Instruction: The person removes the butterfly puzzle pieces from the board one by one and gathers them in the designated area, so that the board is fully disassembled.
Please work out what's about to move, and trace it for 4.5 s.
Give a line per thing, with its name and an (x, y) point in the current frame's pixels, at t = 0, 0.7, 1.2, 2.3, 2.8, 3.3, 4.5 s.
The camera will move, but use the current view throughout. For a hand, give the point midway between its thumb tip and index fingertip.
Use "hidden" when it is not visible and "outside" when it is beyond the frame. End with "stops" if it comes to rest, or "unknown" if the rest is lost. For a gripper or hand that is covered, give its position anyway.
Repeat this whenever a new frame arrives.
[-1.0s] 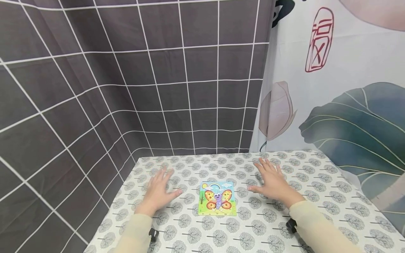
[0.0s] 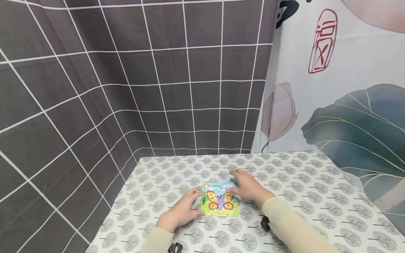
puzzle corner piece with yellow sun: (208, 188) (208, 188) (208, 188) (208, 188) (208, 187) (209, 186) (217, 188)
left hand: (207, 204) (212, 211) stops
right hand: (230, 182) (217, 189) (214, 190) (214, 192) (214, 191) (216, 186) (224, 187)

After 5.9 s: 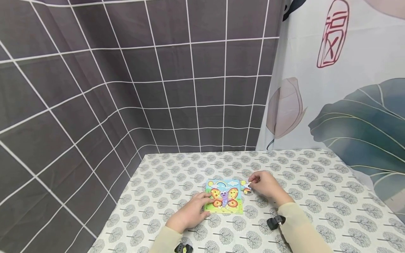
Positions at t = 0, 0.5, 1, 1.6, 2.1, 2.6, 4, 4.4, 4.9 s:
right hand: (253, 185) (259, 187) (259, 187) (259, 185) (259, 184) (255, 183) (231, 184) (227, 186) (227, 188)

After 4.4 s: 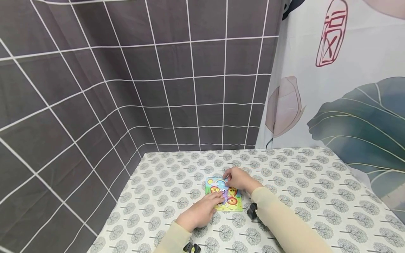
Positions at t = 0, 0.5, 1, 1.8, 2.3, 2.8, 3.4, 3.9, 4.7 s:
blue puzzle piece with butterfly antennae: (221, 183) (222, 183) (222, 183) (223, 182) (223, 183) (231, 182) (247, 178) (259, 180) (265, 185)
right hand: (227, 184) (227, 187) (226, 186) (230, 184) (231, 184) (239, 184) (254, 179) (267, 181) (273, 186)

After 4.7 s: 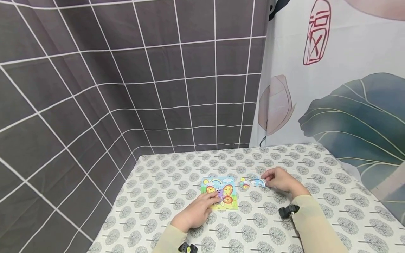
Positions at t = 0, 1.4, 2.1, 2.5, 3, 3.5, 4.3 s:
left hand: (220, 206) (226, 205) (229, 206) stops
right hand: (268, 183) (246, 184) (232, 185) (233, 186) (232, 185) (231, 185) (238, 182)

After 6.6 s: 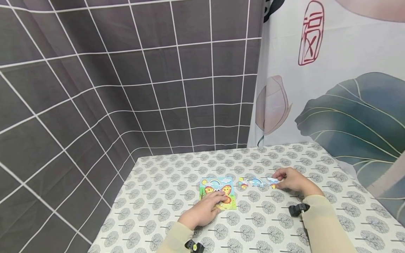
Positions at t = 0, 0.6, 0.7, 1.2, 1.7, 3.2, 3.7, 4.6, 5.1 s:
left hand: (227, 205) (227, 205) (227, 206) (215, 208) (209, 209) stops
right hand: (278, 184) (276, 180) (275, 178) (249, 176) (228, 181) (213, 195) (213, 194) (213, 191) (218, 190)

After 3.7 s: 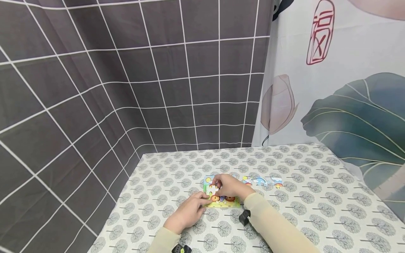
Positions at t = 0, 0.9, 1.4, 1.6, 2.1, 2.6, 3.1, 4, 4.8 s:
puzzle piece with yellow wing and greenery: (211, 189) (211, 188) (214, 188) (218, 187) (229, 188) (237, 192) (246, 195) (249, 193) (249, 192)
right hand: (217, 192) (217, 189) (222, 189) (226, 189) (236, 189) (245, 193) (254, 196) stops

